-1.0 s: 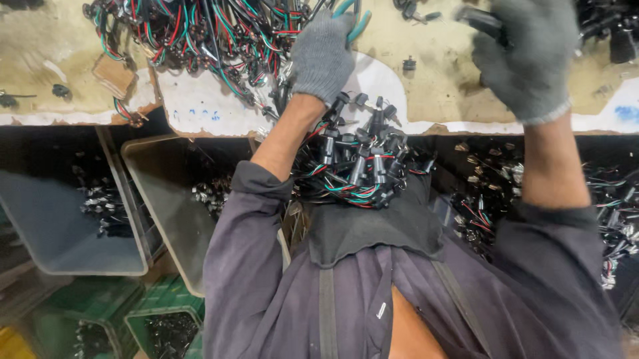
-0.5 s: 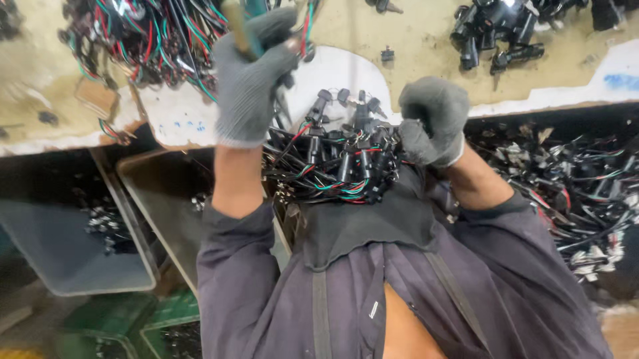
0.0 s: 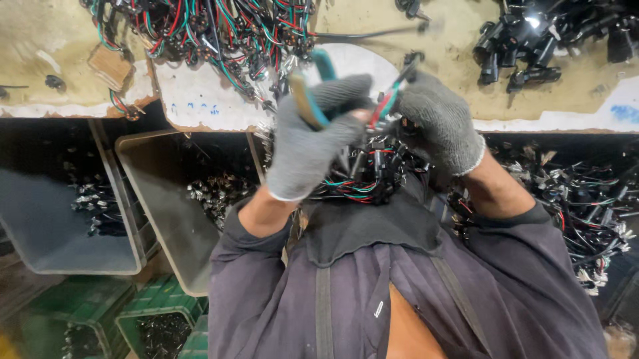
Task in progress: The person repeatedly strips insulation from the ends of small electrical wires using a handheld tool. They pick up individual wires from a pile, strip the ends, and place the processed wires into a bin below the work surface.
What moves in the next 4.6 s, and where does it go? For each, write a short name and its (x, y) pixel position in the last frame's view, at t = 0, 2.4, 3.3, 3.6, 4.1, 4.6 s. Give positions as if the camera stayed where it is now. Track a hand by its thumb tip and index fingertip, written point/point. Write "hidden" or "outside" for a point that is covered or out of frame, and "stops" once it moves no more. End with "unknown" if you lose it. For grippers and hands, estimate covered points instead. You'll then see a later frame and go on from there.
teal-handled pliers: (318, 100) (323, 59) (333, 47) (304, 17) (264, 16) (271, 80)
black ignition switch barrel: hidden hidden hidden (458, 48) (442, 97) (407, 94)
black cable with colored wires: hidden (358, 19) outside outside outside (329, 46)
left hand: (363, 116)/(363, 83) (322, 75)/(328, 58) (342, 68)/(332, 56) (337, 43)/(334, 8) (307, 29)/outside (323, 81)/(320, 51)
right hand: (391, 127)/(395, 108) (555, 60)/(561, 47) unknown

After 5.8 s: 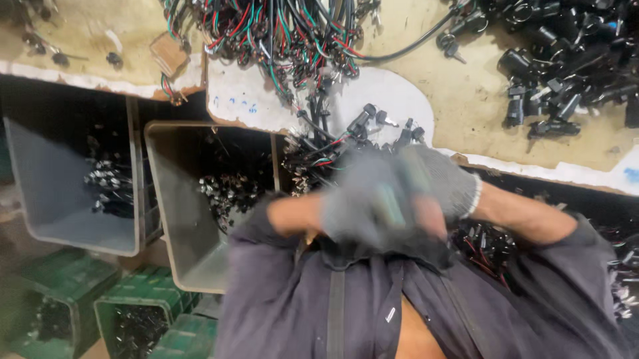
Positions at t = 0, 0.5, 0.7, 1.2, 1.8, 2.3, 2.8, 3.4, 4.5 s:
teal-handled pliers: (399, 189) (332, 34) (367, 76) (366, 77) (373, 59) (390, 74) (389, 71) (393, 132) (388, 102)
black ignition switch barrel: hidden hidden hidden (604, 33) (454, 152) (430, 158) (445, 142) (425, 147) (408, 140)
black cable with colored wires: (414, 45) (424, 45) (445, 59) (443, 50) (439, 42) (441, 51) (442, 47) (442, 86) hidden
left hand: (422, 234)/(417, 219) (351, 52)/(350, 47) (379, 82)/(378, 70) (383, 92)/(381, 88) (390, 79)/(382, 74) (394, 89)/(391, 83) (383, 81)/(390, 68) (397, 146)/(412, 136) (401, 140)/(404, 119)
right hand: (392, 208)/(388, 181) (480, 106)/(497, 86) (496, 70)/(524, 60) (605, 29)/(605, 19) (445, 142)/(447, 143) (411, 155)/(426, 142) (425, 134)/(440, 131) (396, 158)/(397, 131) (402, 204)/(400, 177)

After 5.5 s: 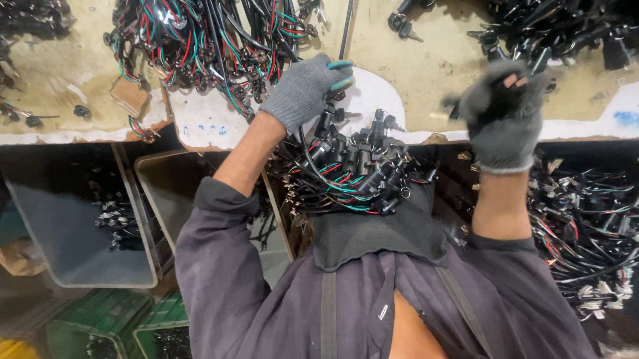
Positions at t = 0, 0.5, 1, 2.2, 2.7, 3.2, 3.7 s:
teal-handled pliers: (339, 75) (314, 46) (370, 123) (398, 291) (343, 77) (329, 69) (348, 75)
black ignition switch barrel: (494, 95) (437, 147) (413, 140) (370, 179) hidden hidden hidden
black cable with colored wires: (347, 28) (338, 32) (367, 74) (346, 134) hidden hidden hidden
left hand: (333, 92)/(340, 75) (333, 73)/(331, 55) (396, 144)/(403, 115) (406, 247)/(394, 238) (360, 89)/(340, 87) (346, 87)/(338, 80) (346, 84)/(343, 76)
right hand: (541, 85)/(492, 88) (429, 133)/(424, 135) (386, 167)/(393, 120) (387, 196)/(381, 177) (414, 100)/(416, 85) unknown

